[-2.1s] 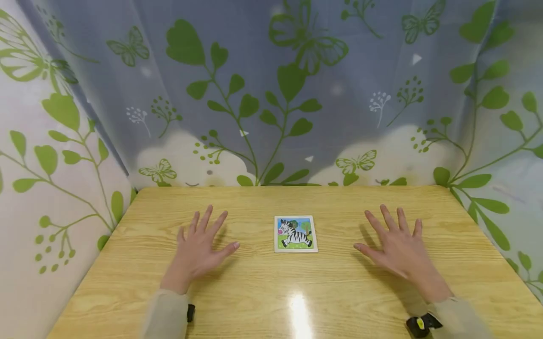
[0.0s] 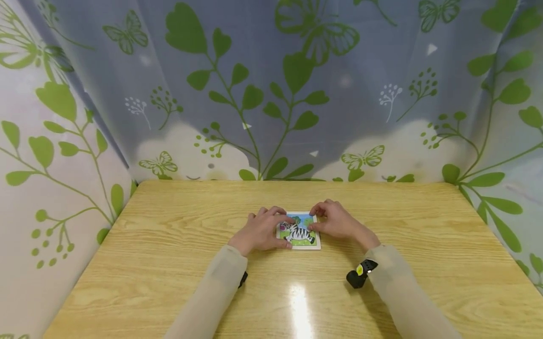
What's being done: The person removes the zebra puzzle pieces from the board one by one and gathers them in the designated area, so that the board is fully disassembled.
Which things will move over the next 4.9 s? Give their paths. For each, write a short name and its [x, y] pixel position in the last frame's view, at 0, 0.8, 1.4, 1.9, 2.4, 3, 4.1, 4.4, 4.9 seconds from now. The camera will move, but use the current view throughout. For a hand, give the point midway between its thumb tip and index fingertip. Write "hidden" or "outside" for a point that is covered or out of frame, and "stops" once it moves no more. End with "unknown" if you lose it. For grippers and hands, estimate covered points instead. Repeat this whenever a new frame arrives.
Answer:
blue sky and green tree corner puzzle piece: [308, 220] [308, 220] [308, 220] [308, 220] [308, 220] [308, 219] [308, 217] [313, 214] [342, 211]
right hand: [308, 220] [309, 218] [309, 218] [308, 218] [308, 218] [308, 219] [311, 215] [316, 212] [342, 208]

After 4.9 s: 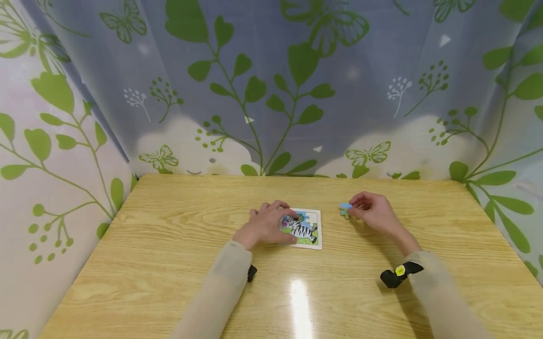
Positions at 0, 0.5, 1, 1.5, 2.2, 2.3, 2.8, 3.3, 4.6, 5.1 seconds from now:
zebra rump and tail puzzle piece: [312, 229] [312, 229] [312, 229] [312, 229] [312, 228] [312, 228] [313, 227] [314, 226] [328, 219] [357, 214]
right hand: [345, 206] [354, 206] [352, 205] [331, 215] [313, 223] [313, 224] [313, 223] [313, 223] [331, 213] [358, 210]

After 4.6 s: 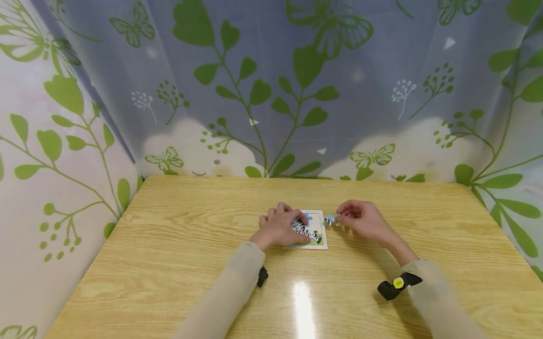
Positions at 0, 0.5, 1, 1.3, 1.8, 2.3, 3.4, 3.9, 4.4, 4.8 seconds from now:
zebra rump and tail puzzle piece: [332, 220] [361, 216] [374, 214] [374, 213] [374, 214] hidden [376, 214] stops
zebra hind hoof and grass corner puzzle piece: [318, 240] [318, 240] [318, 240] [318, 240] [318, 240] [318, 240] [316, 238] [316, 237] [320, 231] [337, 225]
right hand: [335, 215] [362, 212] [376, 208] [374, 206] [371, 207] [343, 220] [314, 233] [315, 232] [319, 225] [336, 218]

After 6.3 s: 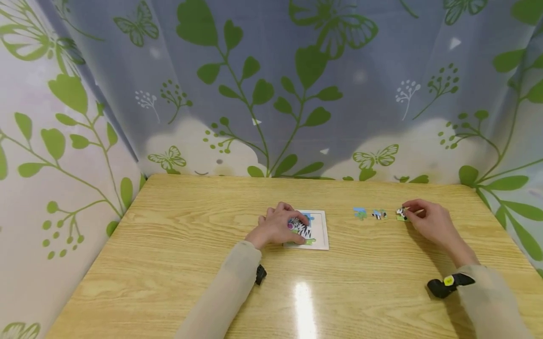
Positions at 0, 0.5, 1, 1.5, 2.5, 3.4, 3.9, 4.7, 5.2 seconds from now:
blue sky, tree and zebra mane puzzle piece: [309, 217] [309, 217] [309, 217] [309, 217] [309, 217] [304, 218] [304, 218] [334, 218] [356, 226]
left hand: [305, 230] [305, 230] [305, 226] [299, 220] [298, 219] [298, 219] [298, 219] [299, 219] [299, 229]
right hand: [396, 207] [396, 206] [385, 205] [349, 208] [312, 215] [312, 216] [311, 215] [339, 217] [359, 223]

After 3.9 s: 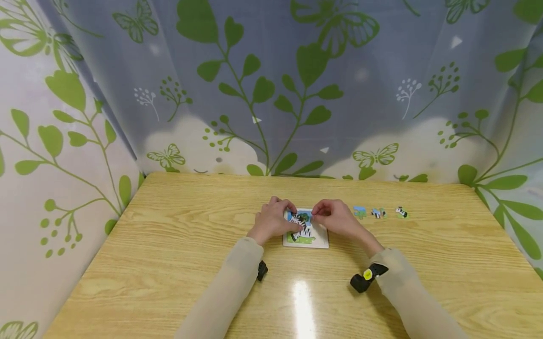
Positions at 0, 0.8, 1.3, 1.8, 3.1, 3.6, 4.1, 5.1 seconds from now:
blue sky, tree and zebra mane puzzle piece: [305, 217] [335, 217] [356, 224] [365, 229] hidden [366, 230] stops
left hand: [298, 218] [299, 218] [299, 228] stops
right hand: [311, 214] [339, 216] [359, 222] [367, 226] [348, 217] [316, 217] [307, 220] [304, 220]

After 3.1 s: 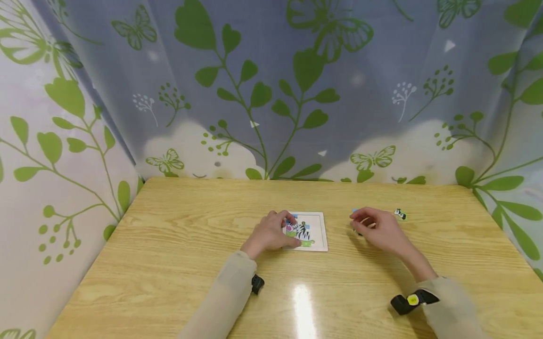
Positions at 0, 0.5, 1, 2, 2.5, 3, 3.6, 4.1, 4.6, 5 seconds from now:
striped zebra body puzzle piece: [304, 232] [304, 232] [304, 232] [302, 230] [308, 226] [334, 222] [364, 225] [382, 231] stops
right hand: [347, 220] [314, 220] [305, 223] [303, 223] [309, 217] [332, 214] [362, 217] [378, 222] stops

